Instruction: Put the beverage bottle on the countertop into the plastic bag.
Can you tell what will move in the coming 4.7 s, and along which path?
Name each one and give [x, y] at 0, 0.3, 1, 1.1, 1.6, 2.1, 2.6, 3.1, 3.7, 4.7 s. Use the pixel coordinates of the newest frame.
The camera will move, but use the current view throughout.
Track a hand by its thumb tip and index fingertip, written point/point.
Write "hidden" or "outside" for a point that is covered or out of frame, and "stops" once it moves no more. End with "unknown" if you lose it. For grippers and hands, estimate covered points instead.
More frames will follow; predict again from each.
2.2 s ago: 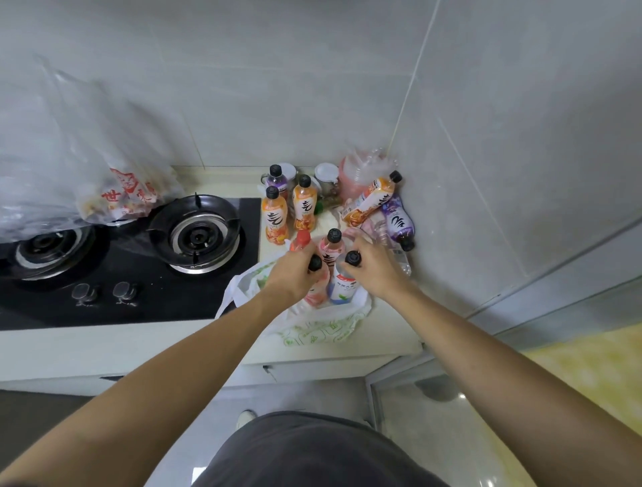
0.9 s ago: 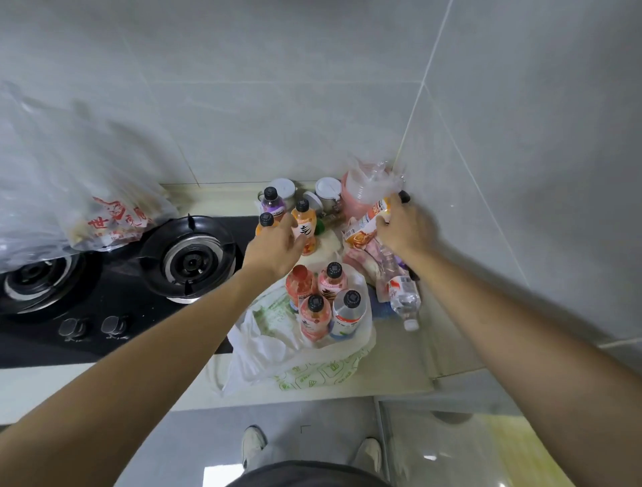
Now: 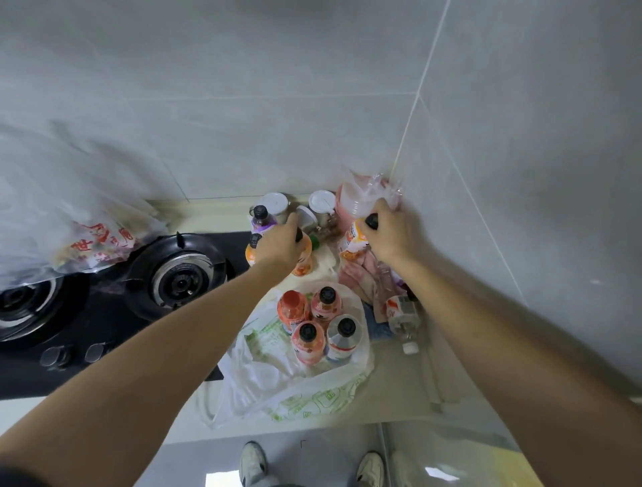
white plastic bag with green print: [291, 374] [291, 374] [291, 374] [291, 374] [291, 374] [291, 374] [291, 374] [284, 380] [262, 387] [286, 377]
orange drink bottle with black cap: [301, 255] [282, 266] [215, 330] [213, 339] [221, 354] [223, 352] [222, 354] [215, 358] [214, 353] [235, 323]
orange drink bottle with black cap: [359, 239] [333, 239] [244, 316] [244, 324] [252, 340] [256, 341] [250, 349] [244, 363] [244, 363] [255, 348]
left hand: [298, 237]/[294, 231] [286, 239]/[273, 237] [221, 300]/[205, 296] [222, 306]/[205, 303] [231, 321]/[213, 320] [227, 325]/[208, 324] [228, 341]/[217, 325] [213, 367]/[201, 373] [144, 343]/[140, 359] [249, 327]/[238, 304]
right hand: [360, 219]/[376, 221] [335, 212]/[352, 209] [248, 287]/[268, 281] [248, 295]/[267, 289] [246, 318]/[255, 300] [251, 323]/[259, 301] [228, 343]/[229, 320] [214, 350]/[221, 334] [218, 341]/[220, 333] [246, 333]/[256, 305]

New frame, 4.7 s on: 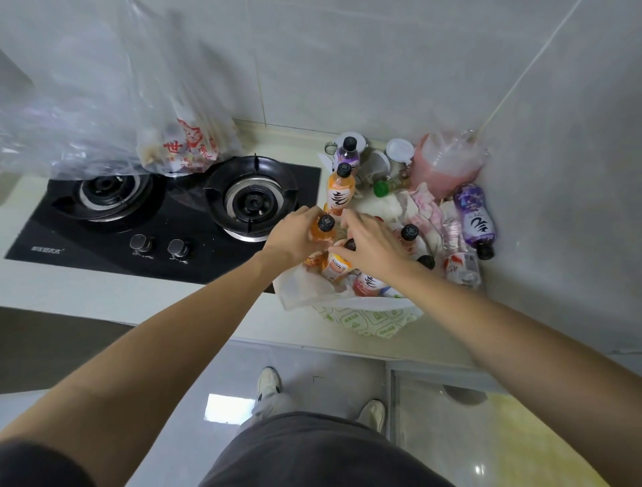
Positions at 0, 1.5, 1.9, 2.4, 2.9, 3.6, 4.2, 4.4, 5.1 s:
orange drink bottle with black cap: [320, 239] [329, 248] [328, 246] [327, 245] [328, 245] [329, 245] [339, 250] stops
orange drink bottle with black cap: [339, 263] [346, 223] [346, 216] [350, 220] stops
red drink bottle with red cap: [371, 243] [371, 243] [371, 243] [372, 236] [371, 234] [378, 228] [387, 221] stops
left hand: [330, 246]/[322, 224] [337, 253]/[334, 229] [338, 249]/[328, 214] [340, 244]/[337, 201] [339, 245]/[336, 201] [343, 248]/[333, 206] [376, 217]/[371, 194] [420, 218]/[425, 200] [463, 246]/[494, 232]
right hand: [332, 248]/[345, 226] [343, 211]/[355, 201] [346, 224]/[350, 198] [367, 248]/[373, 220] [363, 251]/[373, 212] [370, 231]/[382, 205] [430, 209]/[430, 209] [463, 239]/[464, 237] [456, 297]/[460, 298]

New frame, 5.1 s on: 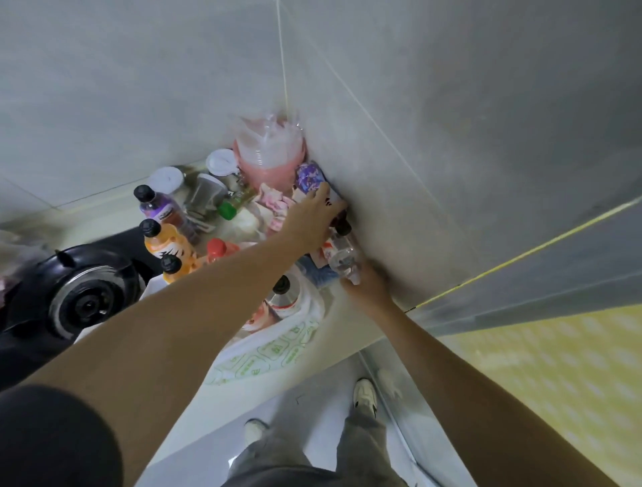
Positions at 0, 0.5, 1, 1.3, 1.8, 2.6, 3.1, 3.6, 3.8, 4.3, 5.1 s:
white plastic bag with green print: [263, 346] [263, 346] [263, 346] [263, 346] [263, 346] [263, 346] [263, 346] [263, 346] [263, 346] [263, 346] [256, 361]
purple drink bottle with black cap: [319, 191] [315, 187] [268, 177] [194, 177] [100, 267] [183, 343] [204, 338] [209, 337] [208, 337] [204, 340] [213, 334]
clear water bottle with white cap: [342, 255] [340, 243] [325, 220] [269, 199] [171, 255] [200, 300] [216, 303] [214, 298] [214, 298] [211, 293] [211, 293]
left hand: [321, 232]/[340, 205] [314, 213]/[332, 195] [262, 170]/[248, 161] [168, 139]/[140, 136] [28, 224]/outside [171, 324]/[146, 328] [197, 334]/[182, 314] [206, 335]/[190, 315] [206, 337]/[186, 314] [208, 363]/[197, 364] [243, 394]/[239, 409]
right hand: [344, 280]/[350, 277] [344, 262]/[356, 269] [324, 203]/[343, 203] [272, 159]/[293, 158] [141, 185]/[177, 177] [173, 293]/[193, 274] [197, 300]/[206, 277] [197, 295]/[206, 277] [199, 299]/[208, 280] [230, 332]/[233, 324] [273, 358]/[306, 362]

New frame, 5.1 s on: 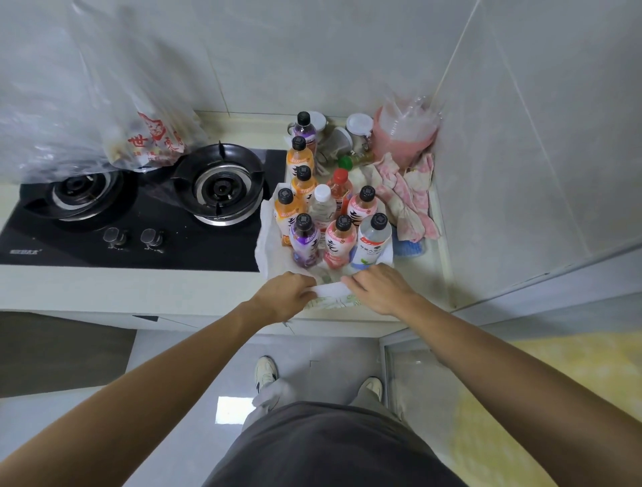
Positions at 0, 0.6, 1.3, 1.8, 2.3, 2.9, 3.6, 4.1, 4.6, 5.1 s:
orange drink bottle with black cap: [300, 159] [300, 159] [300, 159] [300, 159] [301, 156] [292, 152] [282, 125] [288, 242] [312, 259] [326, 265]
purple drink bottle with black cap: [304, 130] [304, 130] [304, 130] [304, 130] [306, 128] [312, 127] [345, 106] [370, 234] [366, 256] [357, 267]
left hand: [311, 292]/[305, 299] [313, 287]/[307, 257] [316, 271]/[310, 261] [295, 169]/[285, 171] [303, 141]/[299, 132] [297, 128]/[283, 125] [283, 70]/[253, 70] [292, 205]/[260, 204] [315, 241]/[296, 232] [328, 258]/[315, 253]
right hand: [346, 277]/[369, 294] [361, 283]/[364, 261] [348, 273]/[355, 263] [313, 178]/[322, 179] [307, 121]/[303, 104] [307, 104]/[319, 102] [347, 44]/[361, 47] [374, 187]/[391, 195] [360, 229]/[376, 229] [355, 262]/[367, 258]

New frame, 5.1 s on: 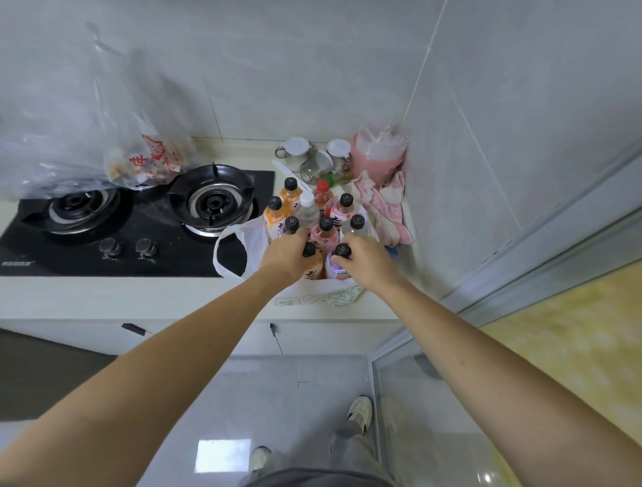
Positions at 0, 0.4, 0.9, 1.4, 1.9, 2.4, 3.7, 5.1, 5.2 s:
white plastic bag with green print: [313, 284] [313, 284] [313, 284] [319, 282] [322, 268] [322, 269] [317, 258] [296, 188] [294, 183]
orange drink bottle with black cap: [291, 194] [291, 194] [291, 194] [291, 194] [291, 194] [291, 194] [291, 194] [278, 161] [278, 154]
clear water bottle with white cap: [307, 211] [307, 211] [307, 211] [307, 211] [307, 211] [307, 211] [307, 211] [290, 173] [290, 166]
red drink bottle with red cap: [323, 197] [323, 197] [323, 197] [323, 197] [323, 197] [323, 197] [323, 197] [303, 166] [304, 160]
pink drink bottle with black cap: [343, 210] [343, 210] [343, 210] [343, 210] [343, 210] [343, 210] [343, 210] [317, 168] [317, 161]
left hand: [313, 253]/[302, 248] [318, 253]/[307, 247] [319, 231]/[305, 229] [348, 241]/[336, 217] [361, 241]/[360, 211] [363, 239]/[362, 207] [250, 170]/[259, 177] [256, 58]/[267, 68] [259, 50]/[269, 62]
right hand: [337, 255]/[347, 251] [336, 252]/[347, 245] [372, 227]/[370, 229] [372, 241]/[368, 227] [398, 233]/[390, 230] [393, 216]/[399, 222] [366, 161]/[355, 169] [361, 70]/[347, 77] [359, 64]/[346, 71]

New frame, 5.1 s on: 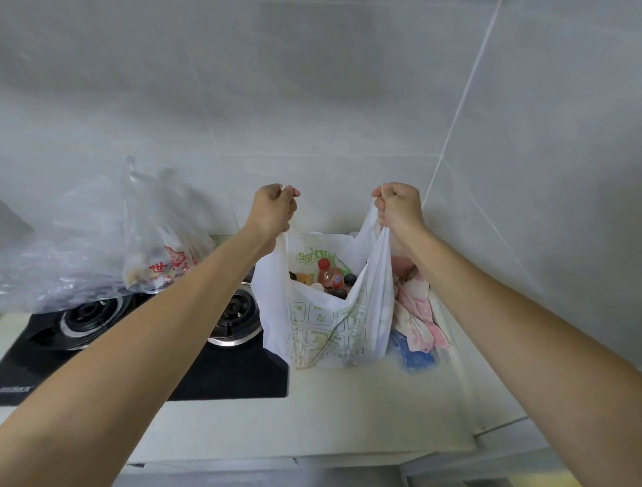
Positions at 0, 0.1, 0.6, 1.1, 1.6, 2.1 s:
white plastic bag with green print: [326, 311] [323, 304] [324, 295] [320, 300] [320, 307] [311, 303]
orange drink bottle with black cap: [304, 278] [304, 271] [305, 259] [307, 258] hidden hidden
purple drink bottle with black cap: hidden hidden [330, 280] [335, 293] stops
clear water bottle with white cap: [317, 288] [317, 281] [322, 266] stops
red drink bottle with red cap: [327, 274] [328, 267] [329, 252] stops
pink drink bottle with black cap: [346, 284] [345, 277] [347, 268] [348, 268] [348, 268] hidden
left hand: [286, 189]/[296, 198] [287, 182]/[297, 191] [302, 182]/[311, 188] [310, 196]/[317, 204] [315, 219]/[310, 231] [305, 225]/[298, 228]
right hand: [386, 191]/[374, 200] [384, 185]/[372, 194] [374, 190]/[363, 199] [358, 212]/[358, 218] [352, 227]/[353, 230] [345, 232]/[350, 223]

